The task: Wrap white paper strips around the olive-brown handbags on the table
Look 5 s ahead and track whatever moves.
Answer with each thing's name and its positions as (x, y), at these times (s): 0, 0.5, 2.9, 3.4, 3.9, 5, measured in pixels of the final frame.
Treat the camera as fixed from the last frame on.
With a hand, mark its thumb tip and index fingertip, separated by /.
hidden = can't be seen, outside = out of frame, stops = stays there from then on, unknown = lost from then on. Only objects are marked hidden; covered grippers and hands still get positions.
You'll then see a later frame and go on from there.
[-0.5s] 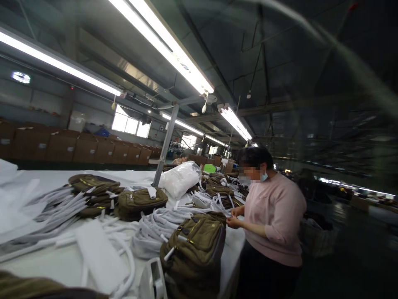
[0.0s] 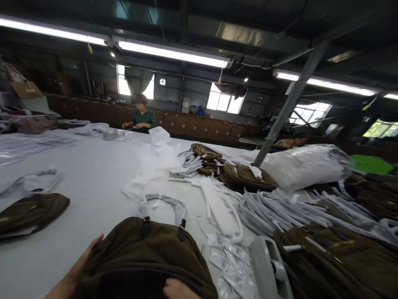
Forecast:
olive-brown handbag with wrapped handles: (148, 259) (147, 271) (158, 250) (154, 259) (154, 249) (167, 230)
left hand: (112, 238)/(118, 234) (110, 236)/(121, 235) (154, 261)/(162, 256) (148, 276)/(155, 278) (166, 251)/(159, 257) (164, 197)/(167, 194)

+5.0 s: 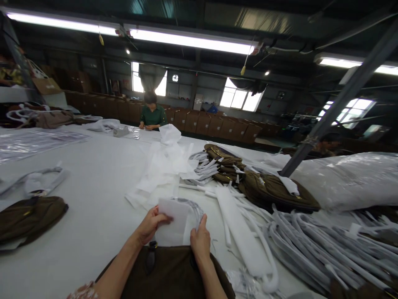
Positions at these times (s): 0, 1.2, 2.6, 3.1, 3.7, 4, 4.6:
olive-brown handbag with wrapped handles: (171, 274) (165, 298) hidden hidden (174, 296) (168, 298) (164, 285)
translucent white padding sheet: (173, 223) (177, 220) (177, 220) (176, 220) (175, 221) (170, 221) (164, 226)
left hand: (170, 220)/(173, 214) outside/(129, 281) unknown
right hand: (197, 230)/(207, 216) outside unknown

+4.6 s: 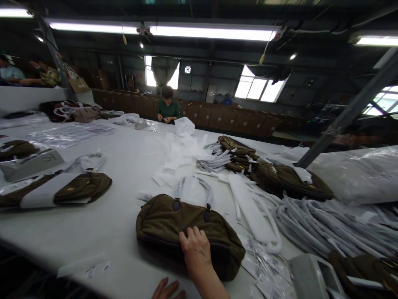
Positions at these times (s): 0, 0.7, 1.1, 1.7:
olive-brown handbag with wrapped handles: (190, 235) (183, 236) stops
right hand: (184, 237)/(182, 238) (216, 264)/(213, 256) (224, 263)/(212, 250) (207, 264)/(204, 255)

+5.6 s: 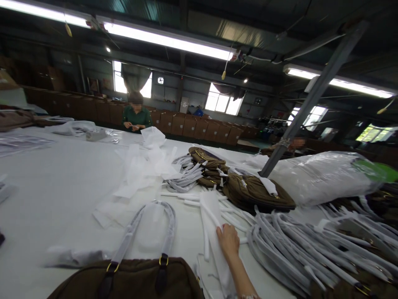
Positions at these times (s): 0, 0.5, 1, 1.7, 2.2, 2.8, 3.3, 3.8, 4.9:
olive-brown handbag with wrapped handles: (131, 282) (131, 282) (131, 282) (131, 282) (131, 282) (131, 282) (131, 282) (131, 282) outside
long white paper strip with roll: (216, 233) outside outside outside outside outside outside outside outside
right hand: (221, 227)/(223, 228) (154, 294)/(153, 294) outside outside outside outside outside outside outside

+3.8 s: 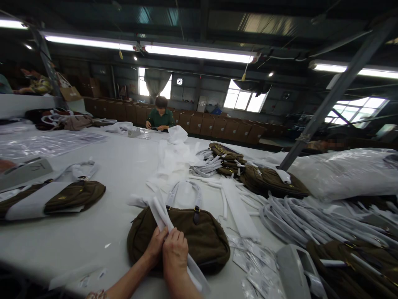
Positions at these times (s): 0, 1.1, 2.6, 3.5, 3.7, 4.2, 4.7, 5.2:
olive-brown handbag with wrapped handles: (179, 239) (185, 232) (176, 239) (174, 237) (172, 238) (175, 237) (183, 234) (182, 229)
long white paper strip with roll: (173, 241) (178, 258) hidden (213, 270) (213, 270) (213, 268) (178, 260) (143, 253)
left hand: (171, 224)/(172, 225) (179, 256)/(190, 244) (163, 267)/(190, 265) (163, 264)/(189, 264) (165, 264)/(188, 264) (163, 262)/(188, 260) (172, 262)/(188, 253) (138, 252)/(134, 228)
right hand: (174, 236)/(169, 231) (182, 258)/(177, 255) (216, 273)/(214, 257) (223, 214)/(221, 217) (234, 227)/(229, 238) (225, 242)/(221, 253) (190, 258)/(185, 241) (196, 250)/(184, 240)

